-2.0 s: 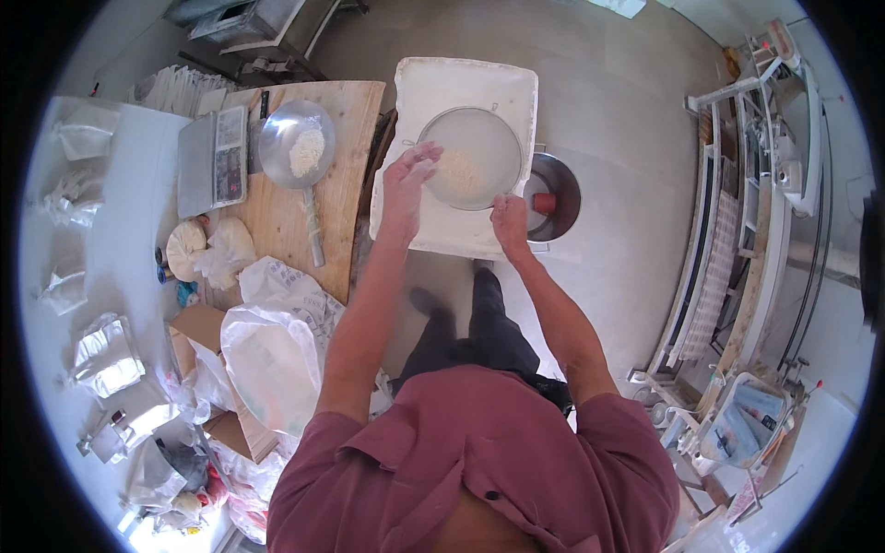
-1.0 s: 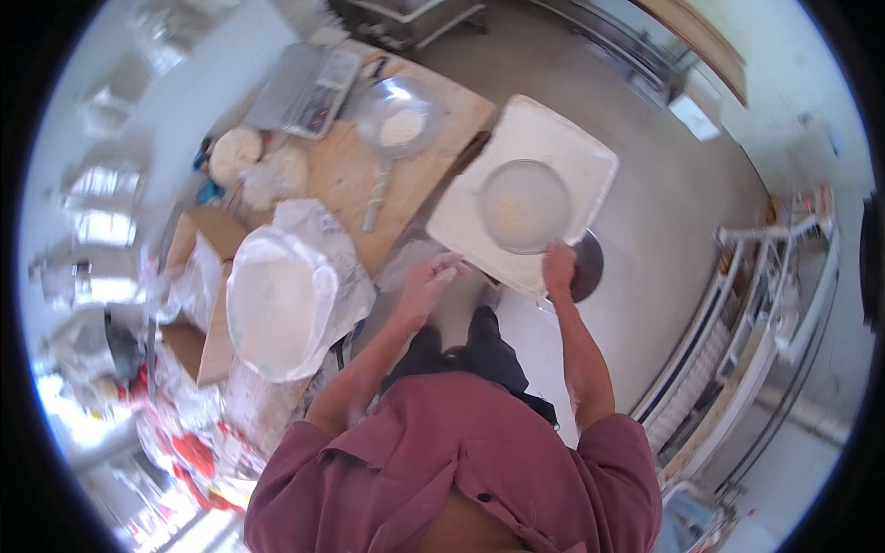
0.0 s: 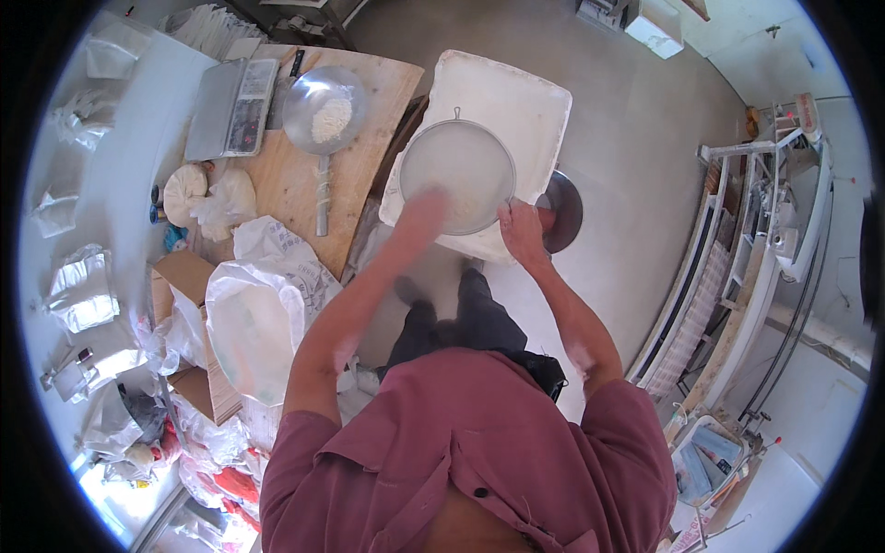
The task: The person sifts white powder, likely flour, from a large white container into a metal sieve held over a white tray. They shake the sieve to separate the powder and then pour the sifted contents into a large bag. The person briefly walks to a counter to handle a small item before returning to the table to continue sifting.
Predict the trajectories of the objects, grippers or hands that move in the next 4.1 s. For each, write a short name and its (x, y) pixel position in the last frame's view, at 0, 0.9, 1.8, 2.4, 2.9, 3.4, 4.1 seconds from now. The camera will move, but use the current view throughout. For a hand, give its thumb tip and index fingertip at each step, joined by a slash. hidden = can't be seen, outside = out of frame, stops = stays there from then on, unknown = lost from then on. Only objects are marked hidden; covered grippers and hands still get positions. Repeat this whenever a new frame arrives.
round metal mesh sieve: (458, 176) (453, 171) (457, 165) (452, 174) (445, 187) (444, 188) (394, 119)
left hand: (443, 208)/(445, 200) (445, 176)/(442, 175) (431, 183)/(427, 180) (441, 178)/(440, 176) (439, 188)/(435, 189) (426, 197)/(423, 195) (402, 392)/(409, 395)
right hand: (502, 206)/(507, 214) (497, 198)/(504, 207) (502, 191)/(510, 197) (501, 205)/(508, 211) (492, 217)/(501, 224) (492, 219)/(502, 224) (443, 149)/(451, 163)

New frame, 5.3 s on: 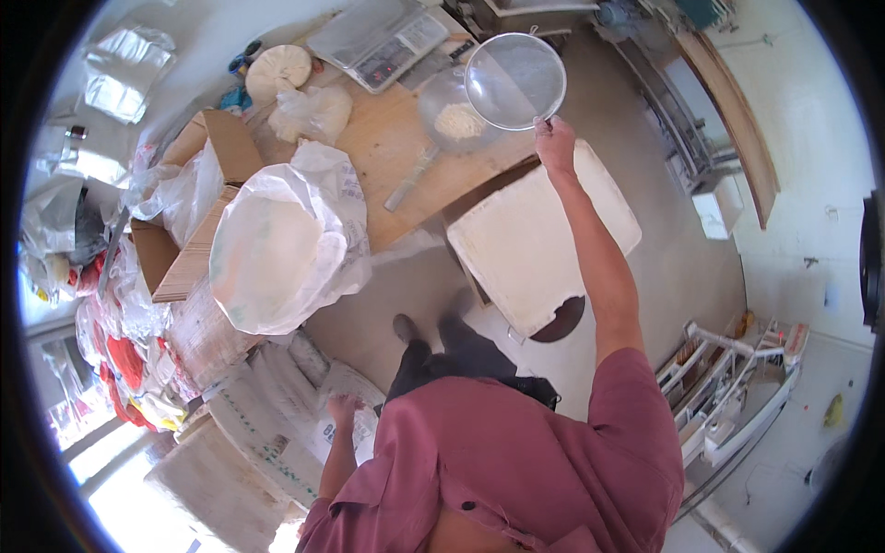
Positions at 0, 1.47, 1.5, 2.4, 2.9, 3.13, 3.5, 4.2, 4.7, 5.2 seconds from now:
round metal mesh sieve: (514, 82) (559, 273) (561, 271) (582, 241) (643, 220) (658, 211) (660, 204) (621, 221) (574, 245) (567, 244)
white foam box tray: (542, 238) (552, 243) (552, 243) (539, 237) (588, 204) (600, 195) (609, 190) (581, 210) (556, 218) (553, 218)
left hand: (354, 395)/(357, 396) (471, 223)/(475, 212) (470, 225)/(474, 212) (439, 239)/(439, 223) (466, 200)/(465, 180) (475, 189)/(472, 172) (488, 189)/(487, 171) (469, 220)/(466, 199) (465, 229)/(465, 209) (470, 231)/(475, 210)
right hand: (538, 119)/(543, 128) (558, 312)/(558, 319) (559, 311)/(561, 318) (595, 291)/(604, 297) (658, 285)/(669, 295) (668, 280)/(679, 290) (677, 272)/(691, 282) (640, 276)/(654, 280) (599, 281)/(603, 282) (571, 278)/(569, 282)

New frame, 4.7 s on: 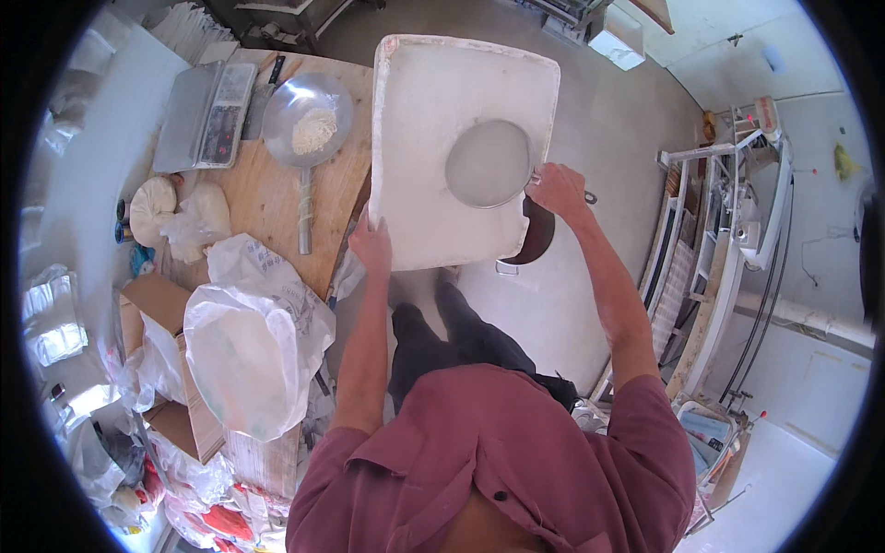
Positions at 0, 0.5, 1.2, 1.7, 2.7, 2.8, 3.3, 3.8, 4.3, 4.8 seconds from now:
round metal mesh sieve: (489, 163) (480, 169) (482, 201) (458, 208) (480, 197) (474, 205) (429, 255) (436, 243) (413, 236) (445, 223)
white foam box tray: (459, 149) (458, 151) (472, 161) (485, 157) (451, 187) (450, 193) (445, 210) (436, 228) (449, 232) (459, 204)
left hand: (382, 220)/(369, 202) (388, 219)/(379, 197) (411, 216)/(405, 191) (431, 216)/(424, 187) (366, 173)/(371, 149) (368, 168)/(374, 146) (368, 162)/(376, 142) (362, 181)/(377, 163) (392, 175)/(406, 156) (374, 183)/(380, 160)
right hand: (536, 180)/(542, 178) (506, 196)/(507, 201) (496, 223)/(500, 227) (487, 225)/(499, 232) (519, 186)/(522, 178) (513, 192)/(514, 184) (467, 241)/(474, 236) (479, 228)/(484, 222) (456, 212)/(464, 210) (491, 211)/(500, 211)

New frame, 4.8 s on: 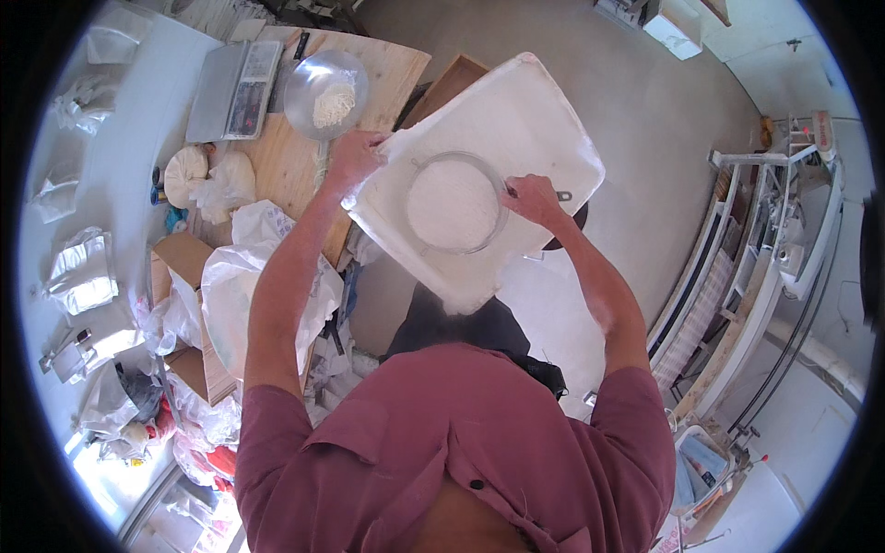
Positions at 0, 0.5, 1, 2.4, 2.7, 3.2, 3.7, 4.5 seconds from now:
round metal mesh sieve: (456, 202) (483, 181) (489, 177) (449, 194) (311, 261) (276, 292) (275, 304) (270, 309)
white foam box tray: (474, 182) (488, 170) (483, 168) stops
left hand: (381, 159)/(389, 136) (395, 180)/(399, 159) (393, 183)/(385, 156) (345, 235)/(341, 231) (241, 341)/(227, 341) (263, 353)/(258, 351) (254, 352)/(250, 351) (253, 354)/(253, 357)
right hand: (504, 194)/(515, 194) (528, 200)/(536, 203) (535, 199)/(542, 204) (503, 218)/(514, 232) (358, 263)/(360, 258) (296, 274)/(298, 258) (293, 280)/(292, 267) (293, 284)/(293, 270)

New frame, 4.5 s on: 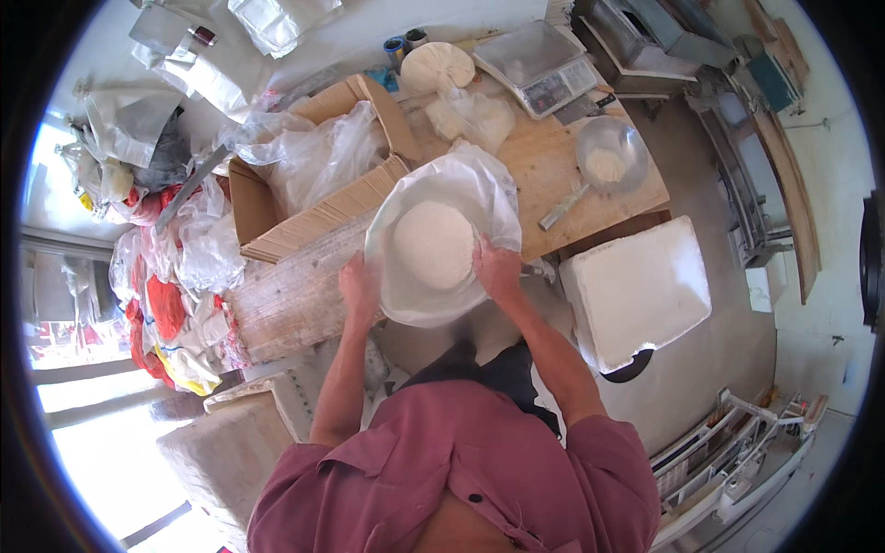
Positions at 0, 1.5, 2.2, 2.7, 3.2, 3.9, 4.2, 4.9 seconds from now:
round metal mesh sieve: (430, 243) (432, 242) (438, 245) (445, 234) (438, 235) (427, 242) (442, 234) (444, 228)

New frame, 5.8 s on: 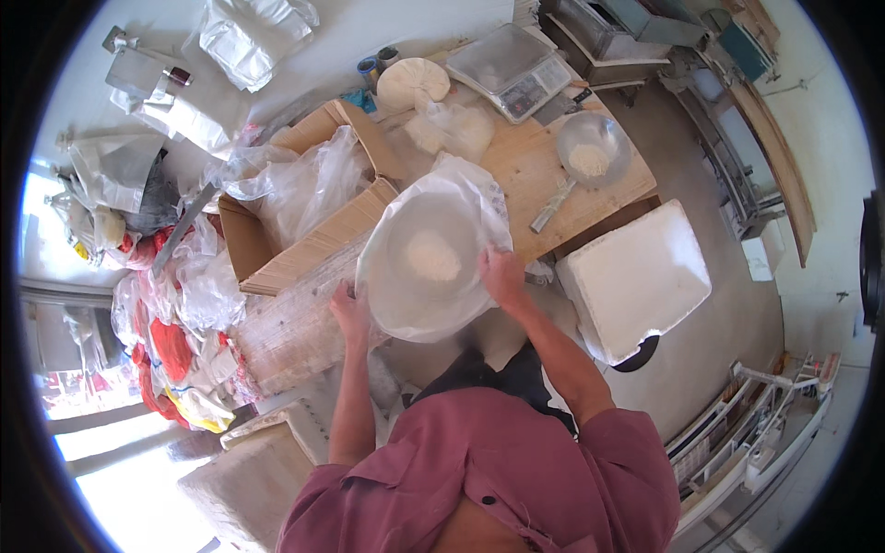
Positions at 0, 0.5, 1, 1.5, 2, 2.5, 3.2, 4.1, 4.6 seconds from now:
round metal mesh sieve: (434, 245) (422, 273) (446, 265) (638, 272) (677, 268) (650, 263) (640, 286) (634, 290) (616, 285)
left hand: (363, 284)/(354, 294) (366, 286)/(356, 298) (352, 274)/(344, 268) (460, 231)/(457, 224) (561, 238)/(560, 232) (573, 260)/(576, 253) (640, 282)/(640, 289) (635, 294)/(638, 295) (636, 273)/(639, 266)
right hand: (478, 253)/(483, 244) (477, 263)/(483, 255) (500, 263)/(503, 256) (631, 311)/(627, 316) (657, 302)/(648, 309) (635, 298)/(626, 303) (638, 324)/(627, 330) (630, 329)/(621, 337) (622, 320)/(617, 326)

